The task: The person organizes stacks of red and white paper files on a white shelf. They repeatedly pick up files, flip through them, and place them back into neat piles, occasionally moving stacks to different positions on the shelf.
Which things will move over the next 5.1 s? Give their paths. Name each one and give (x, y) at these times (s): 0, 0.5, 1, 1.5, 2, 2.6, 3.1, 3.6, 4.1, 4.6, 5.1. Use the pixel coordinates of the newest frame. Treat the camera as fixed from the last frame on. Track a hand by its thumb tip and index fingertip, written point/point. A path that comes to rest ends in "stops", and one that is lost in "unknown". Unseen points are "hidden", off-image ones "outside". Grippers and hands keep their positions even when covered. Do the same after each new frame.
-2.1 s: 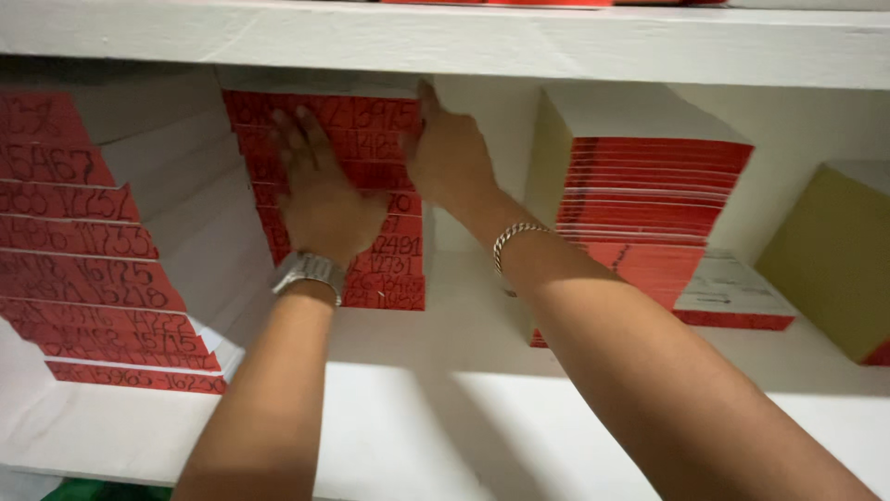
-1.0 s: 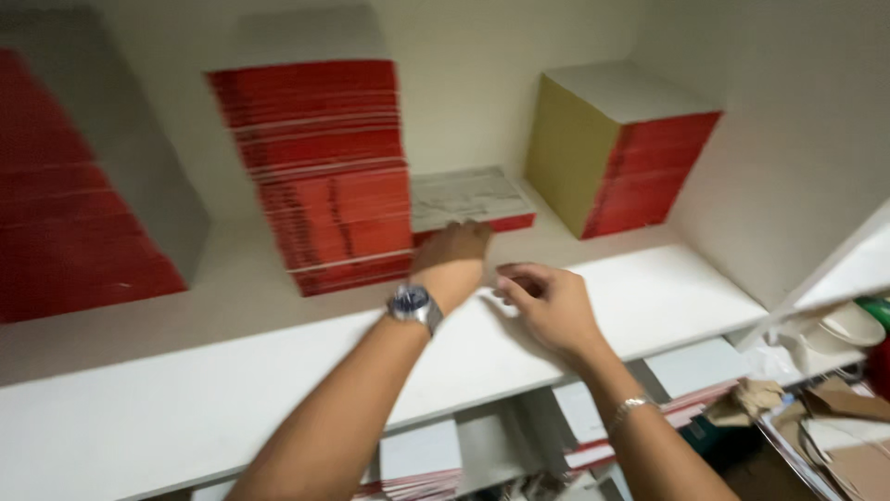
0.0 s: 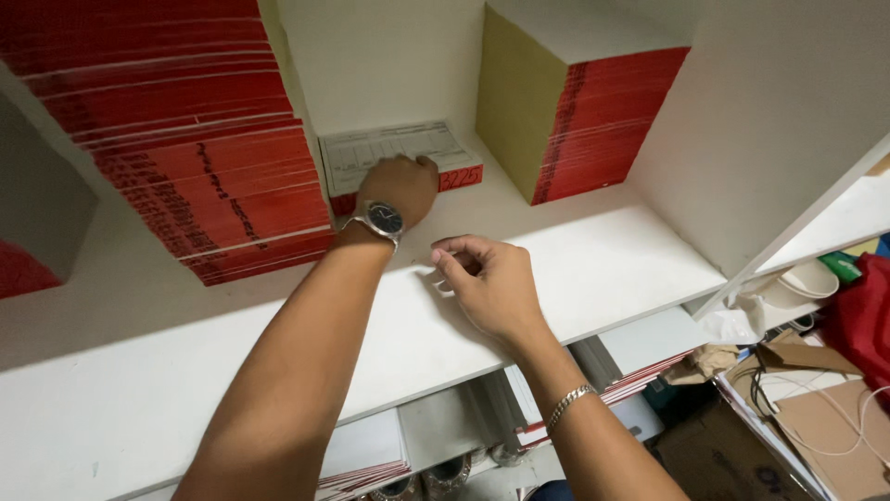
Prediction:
thick form pad with numbered red spine: (400, 153) (447, 184) (448, 304) (350, 477) outside outside outside outside outside hidden hidden
left hand: (426, 181)/(416, 164) (475, 241)/(453, 233) (451, 361)/(444, 328) outside/(315, 500) outside outside outside outside outside outside outside
right hand: (435, 255)/(431, 254) (522, 196)/(564, 207) (537, 270)/(505, 282) (455, 479)/(450, 370) outside/(22, 288) outside outside outside outside (206, 374)/(208, 339) (378, 324)/(379, 312)

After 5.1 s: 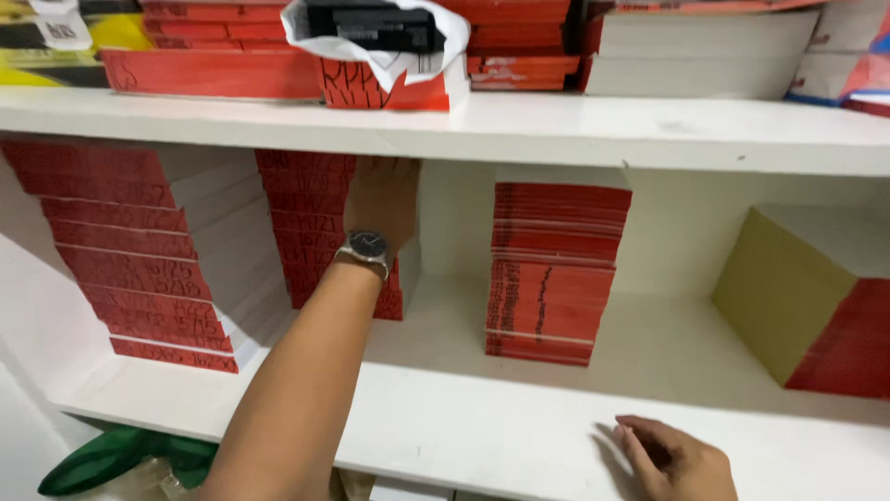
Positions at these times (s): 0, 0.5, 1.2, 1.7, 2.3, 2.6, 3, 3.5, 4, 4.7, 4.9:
thin white booklet with red spine: (562, 177) (562, 177) (555, 155) (600, 186) (683, 237) (825, 233) outside outside stops
left hand: (412, 194)/(429, 142) (466, 199)/(470, 149) (503, 183)/(525, 167) (613, 230)/(598, 216) (617, 300)/(607, 266) (583, 245)/(575, 189) (586, 247)/(576, 196) (586, 250)/(585, 193) (585, 229)/(581, 192) (589, 190)/(551, 204) (563, 186)/(554, 190)
right hand: (622, 434)/(621, 425) (616, 435)/(612, 431) (623, 439)/(615, 437) (703, 309)/(663, 305) (725, 276)/(740, 236) (886, 279)/outside outside outside (809, 343)/(874, 268) (765, 400)/(799, 344) (758, 402)/(788, 352)

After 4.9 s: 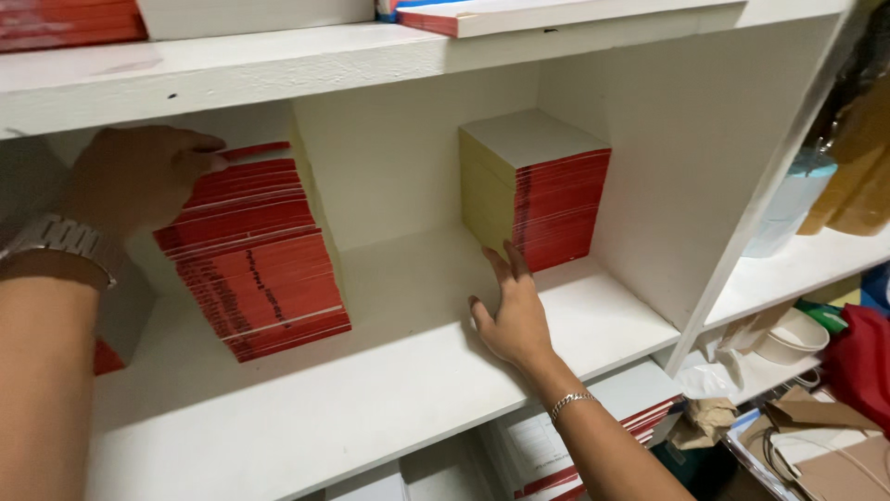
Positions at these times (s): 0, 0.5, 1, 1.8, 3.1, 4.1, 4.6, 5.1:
thin white booklet with red spine: (234, 129) (236, 125) (252, 133) (277, 156) (555, 146) (534, 131) stops
left hand: (211, 147)/(221, 154) (185, 183)/(207, 168) (223, 175)/(232, 150) (278, 220)/(278, 190) (274, 195)/(238, 169) (266, 193)/(242, 164) (250, 172)/(227, 164) (220, 148)/(209, 153)
right hand: (475, 300)/(485, 249) (471, 298)/(476, 249) (468, 298)/(472, 254) (396, 204)/(385, 216) (580, 166)/(596, 171) (498, 235)/(526, 158) (503, 241)/(524, 162) (513, 239)/(519, 164)

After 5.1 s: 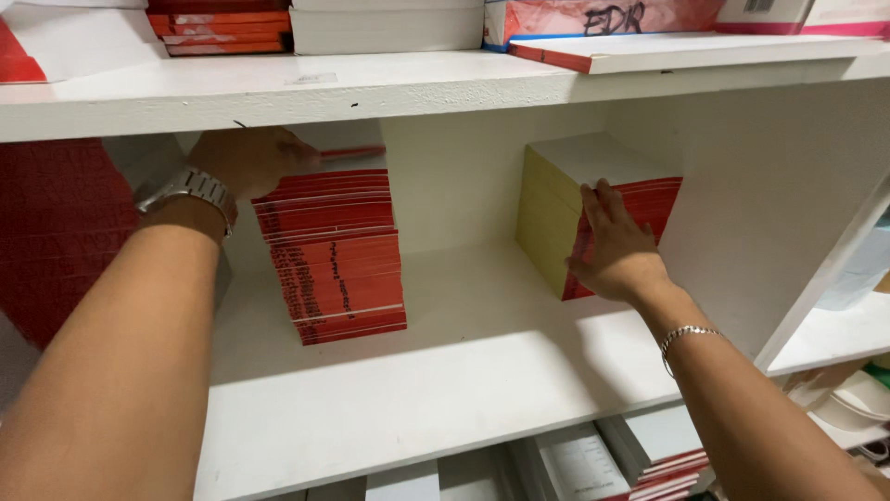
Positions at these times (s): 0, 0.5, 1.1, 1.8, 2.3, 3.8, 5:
thin white booklet with red spine: (328, 138) (334, 141) (370, 167) (529, 152) (629, 170) (603, 156) (603, 156)
left hand: (320, 150)/(305, 154) (311, 163)/(302, 175) (387, 223)/(369, 236) (336, 179)/(311, 172) (333, 180)/(313, 169) (323, 175)/(314, 171) (340, 197)/(339, 183)
right hand: (571, 262)/(586, 190) (556, 255)/(580, 187) (403, 191)/(396, 206) (548, 180)/(557, 178) (646, 180)/(639, 190) (558, 255)/(596, 177) (444, 175)/(423, 210)

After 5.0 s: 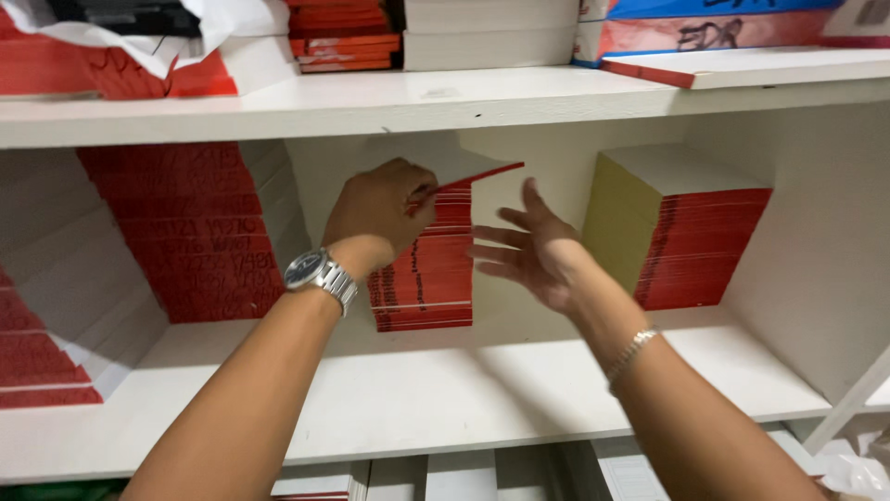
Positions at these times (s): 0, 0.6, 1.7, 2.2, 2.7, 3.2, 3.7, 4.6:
thin white booklet with red spine: (445, 159) (480, 185) (709, 169) (697, 169) (689, 161) stops
left hand: (436, 196)/(433, 184) (458, 250)/(451, 212) (442, 206)/(422, 180) (440, 203)/(421, 179) (426, 181)/(413, 173) (407, 178)/(399, 172) (395, 173)/(393, 175) (389, 184)/(392, 167)
right hand: (532, 180)/(503, 212) (506, 208)/(509, 196) (739, 185)/(784, 189) (681, 220)/(727, 169) (626, 258)/(673, 186) (625, 251)/(695, 188) (623, 267)/(689, 200) (560, 231)/(579, 196)

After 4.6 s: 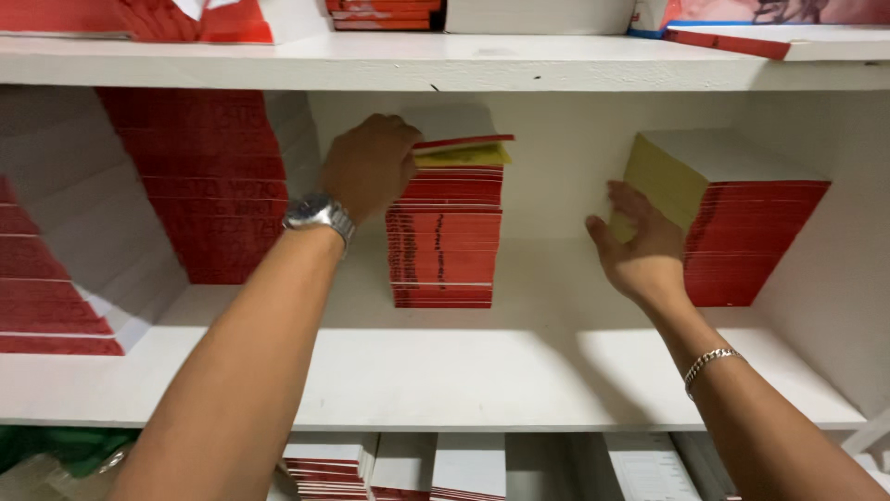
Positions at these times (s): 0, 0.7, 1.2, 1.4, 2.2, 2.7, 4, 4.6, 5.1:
thin white booklet with red spine: (453, 129) (453, 153) (488, 165) (562, 153) (745, 160) (735, 156) (730, 149) stops
left hand: (412, 159)/(415, 142) (385, 196)/(399, 134) (417, 194)/(409, 146) (429, 189)/(416, 155) (435, 190)/(416, 159) (436, 194)/(418, 162) (403, 154)/(406, 152) stops
right hand: (587, 219)/(609, 183) (484, 165)/(482, 174) (515, 175)/(514, 175) (587, 156)/(595, 150) (794, 168)/(784, 177) (768, 170)/(841, 171) (764, 179)/(796, 167) (734, 200)/(753, 200) (737, 212)/(760, 207)

